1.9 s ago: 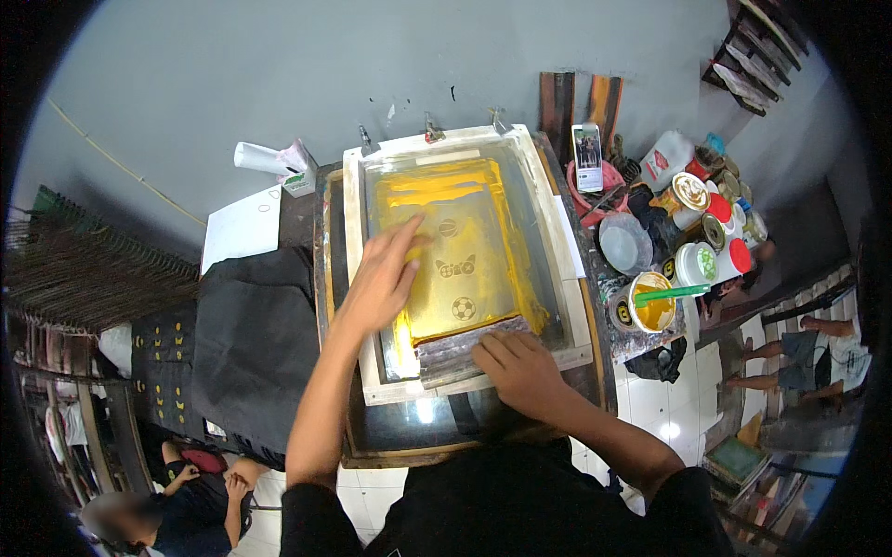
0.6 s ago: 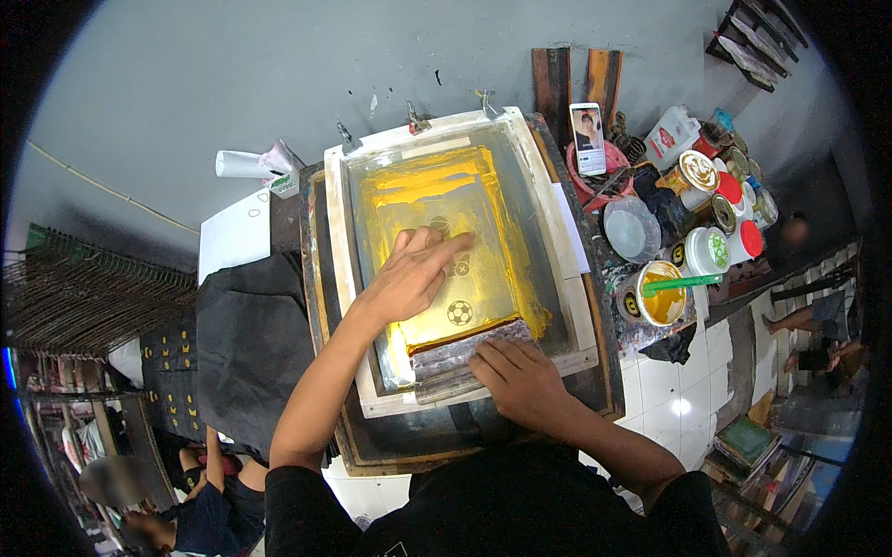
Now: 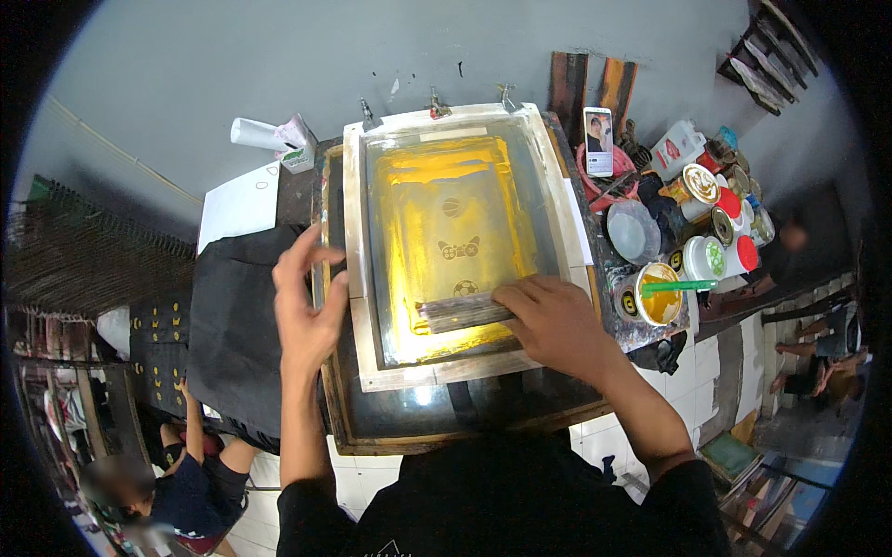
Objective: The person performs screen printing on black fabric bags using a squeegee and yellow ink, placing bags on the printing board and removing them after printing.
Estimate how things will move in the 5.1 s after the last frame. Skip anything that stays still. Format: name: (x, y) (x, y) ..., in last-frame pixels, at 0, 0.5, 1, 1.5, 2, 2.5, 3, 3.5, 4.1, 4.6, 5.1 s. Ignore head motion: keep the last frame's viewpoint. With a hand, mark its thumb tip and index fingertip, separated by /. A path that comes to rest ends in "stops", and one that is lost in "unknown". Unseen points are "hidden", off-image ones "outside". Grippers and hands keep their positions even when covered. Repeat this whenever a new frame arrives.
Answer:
squeegee: (477, 309) (450, 288) (437, 140) (425, 179) (444, 311) (467, 351) outside hidden hidden hidden outside
wooden screen printing frame: (463, 244) (463, 244) (463, 244) (463, 244) (463, 244) (459, 231) (452, 77) (440, 30) (421, 29) stops
black fabric tote bag: hidden hidden hidden hidden hidden hidden (461, 248) (304, 294) (194, 393) (194, 393) hidden
black fabric tote bag: (248, 331) (248, 331) (248, 331) (248, 331) (248, 331) (248, 331) (248, 331) (254, 322) (261, 310) (370, 304) (446, 269)
left hand: (341, 278)/(318, 228) (339, 363)/(328, 364) (324, 319)/(327, 308) (408, 194)/(400, 171) (423, 329)/(417, 306) (410, 389)/(340, 362) (370, 325)/(332, 317) (202, 360)/(195, 362) (308, 357)/(294, 339) (409, 346)/(407, 297) (511, 232)/(487, 184)
right hand: (512, 323)/(499, 296) (475, 300)/(465, 288) (446, 142)/(440, 118) (451, 188)/(459, 168) (478, 314)/(480, 296) (498, 356)/(491, 342) outside outside outside outside outside

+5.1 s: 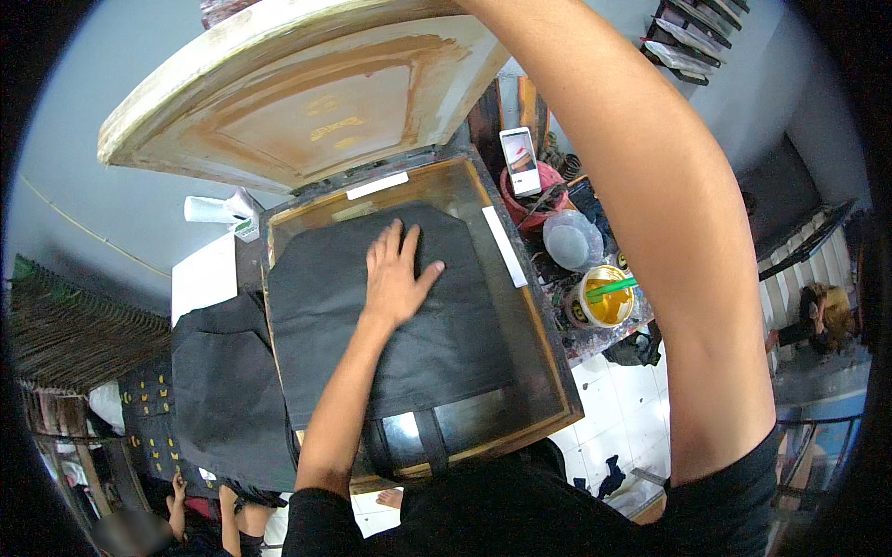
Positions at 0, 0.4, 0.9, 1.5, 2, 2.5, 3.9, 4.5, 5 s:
squeegee: (230, 10) outside outside (360, 267) (407, 316) (408, 312) (390, 339) (409, 379) (281, 38)
wooden screen printing frame: (318, 97) (318, 98) (318, 100) (388, 257) (395, 283) (396, 282) (394, 291) (383, 291) (338, 136)
black fabric tote bag: (390, 313) (406, 291) (407, 284) (429, 380) hidden hidden hidden hidden (363, 329)
left hand: (445, 269)/(418, 227) (470, 223)/(412, 188) (472, 219)/(410, 185) (310, 398)/(327, 361) (389, 419)/(396, 433) (392, 423)/(399, 439) (373, 359)/(365, 341) (371, 430)/(289, 406) (312, 385)/(281, 382)
right hand: outside outside outside (396, 286)/(382, 249) (437, 328)/(424, 303) (434, 310)/(420, 295) (419, 340)/(420, 322) (448, 379)/(426, 366) (343, 3)/outside

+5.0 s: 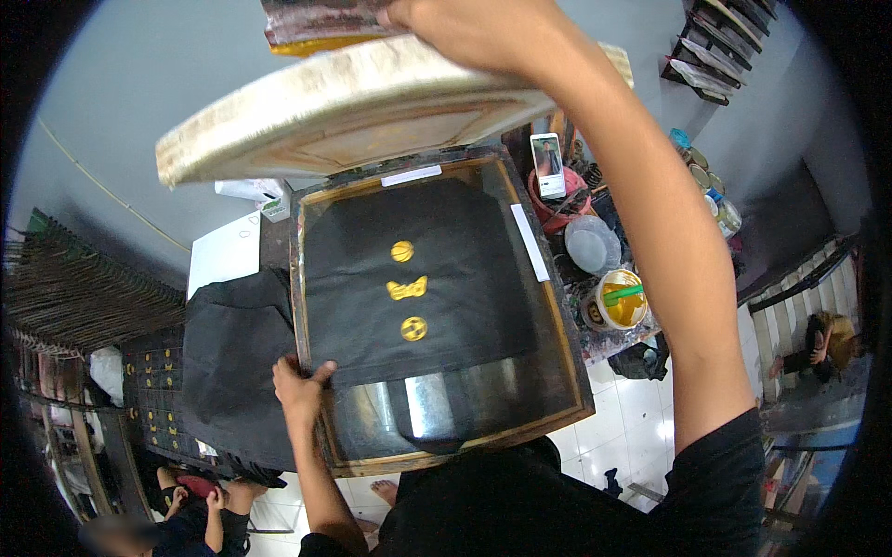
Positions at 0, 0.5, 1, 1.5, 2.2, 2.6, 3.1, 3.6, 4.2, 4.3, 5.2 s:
squeegee: (355, 19) (331, 13) (310, 8) (322, 3) outside outside outside outside (430, 325) (424, 316) (433, 168)
wooden screen printing frame: (390, 118) (372, 94) (383, 89) (386, 95) (380, 88) (386, 88) (378, 86) (387, 107) (428, 270) (427, 271) (434, 276)
black fabric tote bag: (410, 288) (223, 390) (113, 465) (113, 465) (113, 465) (113, 465) hidden hidden hidden hidden hidden
black fabric tote bag: (237, 365) (246, 346) (255, 331) (257, 371) (428, 302) (443, 272) (440, 268) (429, 270) hidden hidden hidden
left hand: (327, 365)/(296, 360) (151, 408)/(131, 409) (285, 389)/(282, 381) (323, 349)/(317, 327) (490, 249)/(462, 216) (497, 219)/(448, 180) (496, 216)/(445, 178) (493, 208)/(440, 169) (413, 400)/(418, 415) (414, 403)/(416, 424) (420, 380)/(441, 384)
right hand: outside outside outside outside outside outside outside outside (446, 335)/(439, 313) (447, 330)/(441, 310) (445, 166)/(434, 142)

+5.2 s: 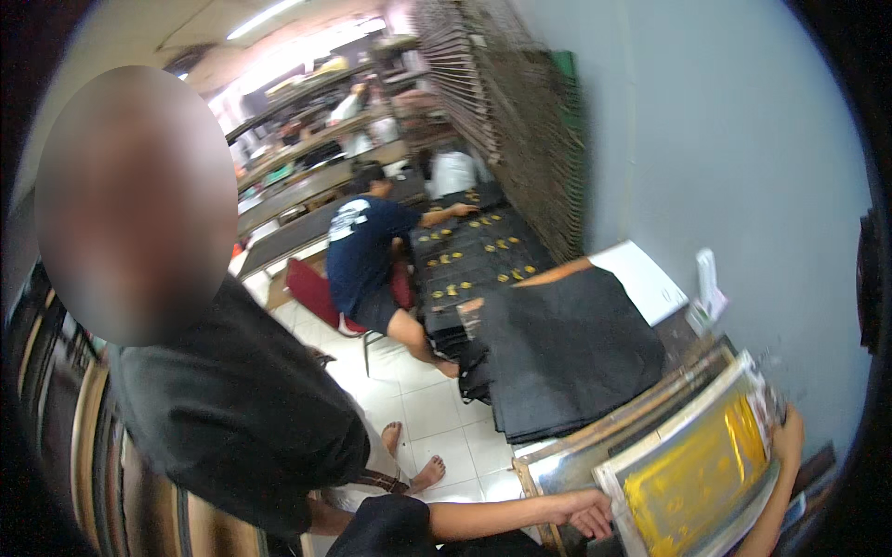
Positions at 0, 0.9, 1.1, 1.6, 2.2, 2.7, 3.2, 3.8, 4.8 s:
squeegee: (769, 418) (766, 409) (767, 413) (766, 418) (761, 417) (764, 415) (755, 400) (750, 404) (652, 521)
wooden screen printing frame: (693, 473) (699, 461) (700, 469) (695, 476) (692, 476) (695, 459) (685, 460) (701, 470) (711, 469)
left hand: (613, 505)/(608, 521) (602, 484)/(586, 496) (602, 486)/(585, 497) (598, 491)/(576, 502) (599, 489)/(575, 495) (601, 488)/(580, 499) (578, 477)/(560, 491) (744, 396)/(751, 379) (594, 497)/(633, 452)
right hand: (774, 427)/(787, 403) (770, 424)/(786, 402) (768, 428)/(785, 405) (764, 430)/(782, 411) (765, 431)/(782, 413) (765, 425)/(782, 406) (757, 414)/(772, 406) (747, 420)/(763, 415) (644, 540)/(657, 529)

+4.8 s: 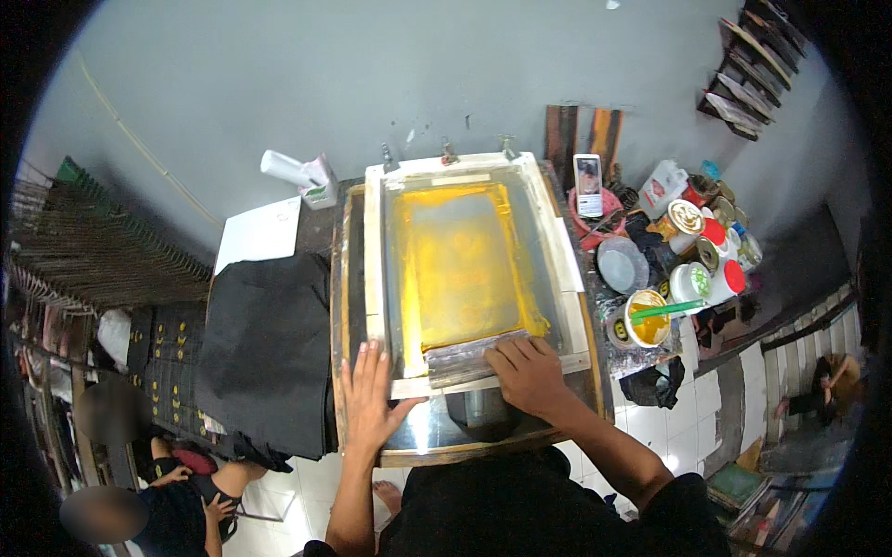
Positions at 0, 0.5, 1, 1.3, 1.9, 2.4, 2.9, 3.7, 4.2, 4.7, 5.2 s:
squeegee: (479, 358) (470, 59) outside outside (411, 3) outside outside (471, 189) (476, 333) (451, 226) (448, 208)
wooden screen printing frame: (467, 269) (462, 153) (440, 90) (447, 91) (460, 94) (451, 89) (457, 88) (474, 246) (460, 277) stops
black fabric tote bag: hidden (486, 277) (234, 379) (187, 436) (187, 436) (187, 436) (187, 436) hidden hidden hidden hidden
black fabric tote bag: (265, 352) (265, 352) (265, 352) (265, 352) (372, 338) (461, 308) (462, 283) (489, 340) hidden hidden hidden
left hand: (421, 402)/(384, 353) (385, 340)/(332, 307) (166, 410)/(156, 408) (280, 379)/(269, 374) (432, 386)/(433, 347) (531, 254)/(498, 212) (534, 230)/(483, 189) (382, 336)/(406, 326) (433, 406)/(438, 414) (429, 412)/(438, 413) (419, 314)/(423, 302)
right hand: (498, 371)/(492, 356) (521, 67)/(527, 44) outside (496, 0)/outside outside outside outside (513, 219)/(517, 180) (510, 345)/(505, 322) (468, 234)/(466, 218) (457, 214)/(465, 197)

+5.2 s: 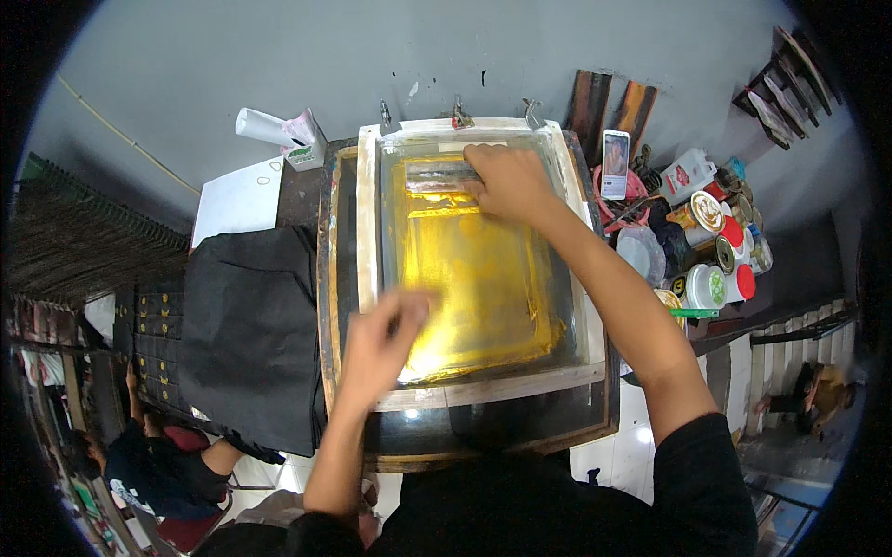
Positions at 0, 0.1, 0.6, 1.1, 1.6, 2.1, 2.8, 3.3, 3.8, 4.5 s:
squeegee: (453, 177) (445, 180) (456, 284) (478, 367) outside hidden hidden outside outside outside
wooden screen printing frame: (471, 260) (471, 260) (471, 260) (471, 261) (506, 99) (458, 42) (463, 30) (458, 29) (470, 25) (468, 20)
black fabric tote bag: hidden hidden hidden hidden (563, 344) (274, 355) outside stops
black fabric tote bag: (251, 334) (251, 334) (251, 334) (251, 334) (251, 334) (255, 331) (260, 326) (432, 300) (459, 266) (464, 259)
left hand: (417, 316)/(423, 300) (413, 226)/(407, 197) (430, 305)/(419, 281) (417, 407)/(378, 364) (370, 324)/(310, 279) (186, 374)/(182, 374) (272, 374)/(269, 385) (512, 328)/(513, 284) (539, 211)/(496, 160) (549, 190)/(493, 141)
right hand: (464, 184)/(475, 164) (461, 192)/(472, 172) (481, 292)/(488, 273) (505, 376)/(499, 365) outside outside outside outside outside outside

